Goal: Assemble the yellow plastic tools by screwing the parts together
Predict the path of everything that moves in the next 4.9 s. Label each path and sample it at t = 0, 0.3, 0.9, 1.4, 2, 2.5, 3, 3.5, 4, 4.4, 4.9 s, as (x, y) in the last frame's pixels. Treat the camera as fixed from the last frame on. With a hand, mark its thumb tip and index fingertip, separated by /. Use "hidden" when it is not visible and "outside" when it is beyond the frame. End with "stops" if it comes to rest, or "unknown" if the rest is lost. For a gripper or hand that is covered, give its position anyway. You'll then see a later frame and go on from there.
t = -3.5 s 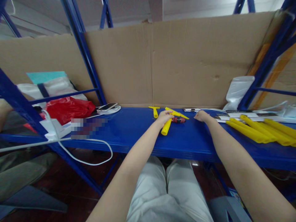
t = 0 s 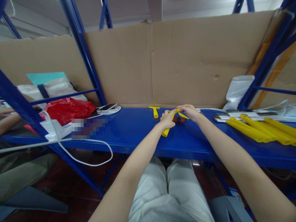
left hand: (172, 124)/(176, 109) (172, 124)/(176, 109) (174, 117)/(168, 106) (176, 117)/(170, 106) (177, 119)/(174, 108) stops
right hand: (179, 108)/(177, 108) (179, 108)/(177, 109) (202, 114)/(199, 111) (200, 113)/(197, 111) (200, 115)/(198, 116) (198, 116)/(198, 117) (197, 116)/(196, 117) (194, 118)/(192, 119) (192, 118)/(191, 119) (193, 118)/(191, 120) (190, 117)/(190, 118)

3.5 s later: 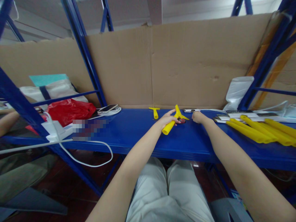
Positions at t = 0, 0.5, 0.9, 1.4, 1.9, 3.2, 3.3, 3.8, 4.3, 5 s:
red and black screwdriver: (181, 121) (181, 121) (181, 121) (181, 121) (181, 121) (181, 121) (181, 121) (177, 121) (188, 107) (192, 103)
left hand: (178, 122)/(177, 109) (178, 122)/(177, 109) (179, 122)/(176, 109) (178, 122)/(176, 109) (178, 122)/(177, 109) (178, 119)/(177, 106) (177, 118)/(174, 106) (172, 114)/(167, 106) (171, 118)/(168, 110) (171, 122)/(169, 113)
right hand: (194, 119)/(192, 119) (192, 119)/(191, 120) (193, 119)/(191, 121) (190, 118)/(190, 119) (178, 110)/(181, 109) (177, 107)/(180, 105) (178, 108)/(181, 106) (179, 123)/(181, 122) (196, 96)/(196, 99) (205, 90)/(203, 96)

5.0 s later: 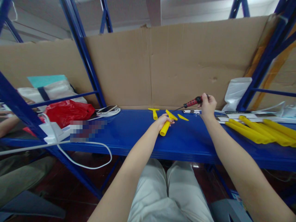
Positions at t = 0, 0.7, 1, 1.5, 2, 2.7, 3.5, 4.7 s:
red and black screwdriver: (191, 104) (190, 104) (190, 104) (187, 104) (185, 103) stops
left hand: (171, 122)/(168, 113) (172, 123)/(170, 114) (171, 122)/(169, 113) (170, 121)/(166, 111) (168, 120)/(165, 110) stops
right hand: (204, 91)/(202, 96) (202, 92)/(202, 97) (200, 93)/(200, 97) (197, 96)/(197, 98) (197, 93)/(197, 99) stops

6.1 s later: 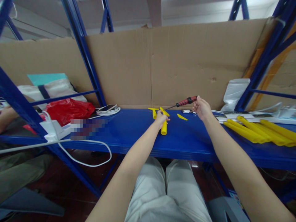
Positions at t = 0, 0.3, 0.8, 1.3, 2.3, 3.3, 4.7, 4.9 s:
right hand: (197, 93)/(197, 101) (196, 93)/(198, 102) (196, 100)/(195, 104) (196, 98)/(197, 105) (196, 94)/(198, 101) (191, 97)/(196, 101) stops

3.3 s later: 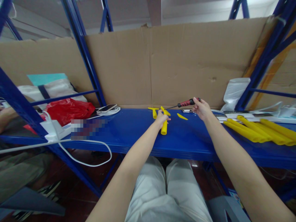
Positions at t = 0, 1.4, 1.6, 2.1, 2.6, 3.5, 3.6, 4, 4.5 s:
red and black screwdriver: (185, 104) (185, 103) (185, 104) (186, 105) (185, 103) (188, 106) (186, 108) (185, 108) (183, 111)
right hand: (192, 96)/(196, 101) (192, 96)/(196, 101) (192, 96)/(196, 102) (191, 97)/(195, 102) (192, 96)/(194, 101) (194, 96)/(196, 101) (191, 97)/(194, 101) (191, 99)/(193, 103) (189, 103)/(191, 107)

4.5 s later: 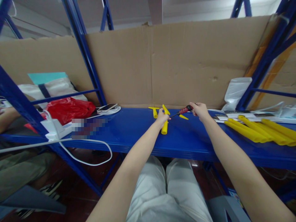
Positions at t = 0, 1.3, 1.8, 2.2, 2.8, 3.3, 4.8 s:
red and black screwdriver: (184, 110) (181, 121) (181, 121) (181, 120) (183, 119) stops
left hand: (170, 117)/(165, 108) (169, 118)/(167, 108) (169, 119)/(166, 109) (169, 119)/(166, 111) (169, 120)/(167, 113) (169, 119)/(169, 114) (169, 117)/(173, 117)
right hand: (190, 102)/(192, 107) (190, 116)/(189, 117) (181, 116)/(182, 119) (178, 122)/(176, 121) (181, 120)/(180, 120) (181, 120)/(181, 120) unknown

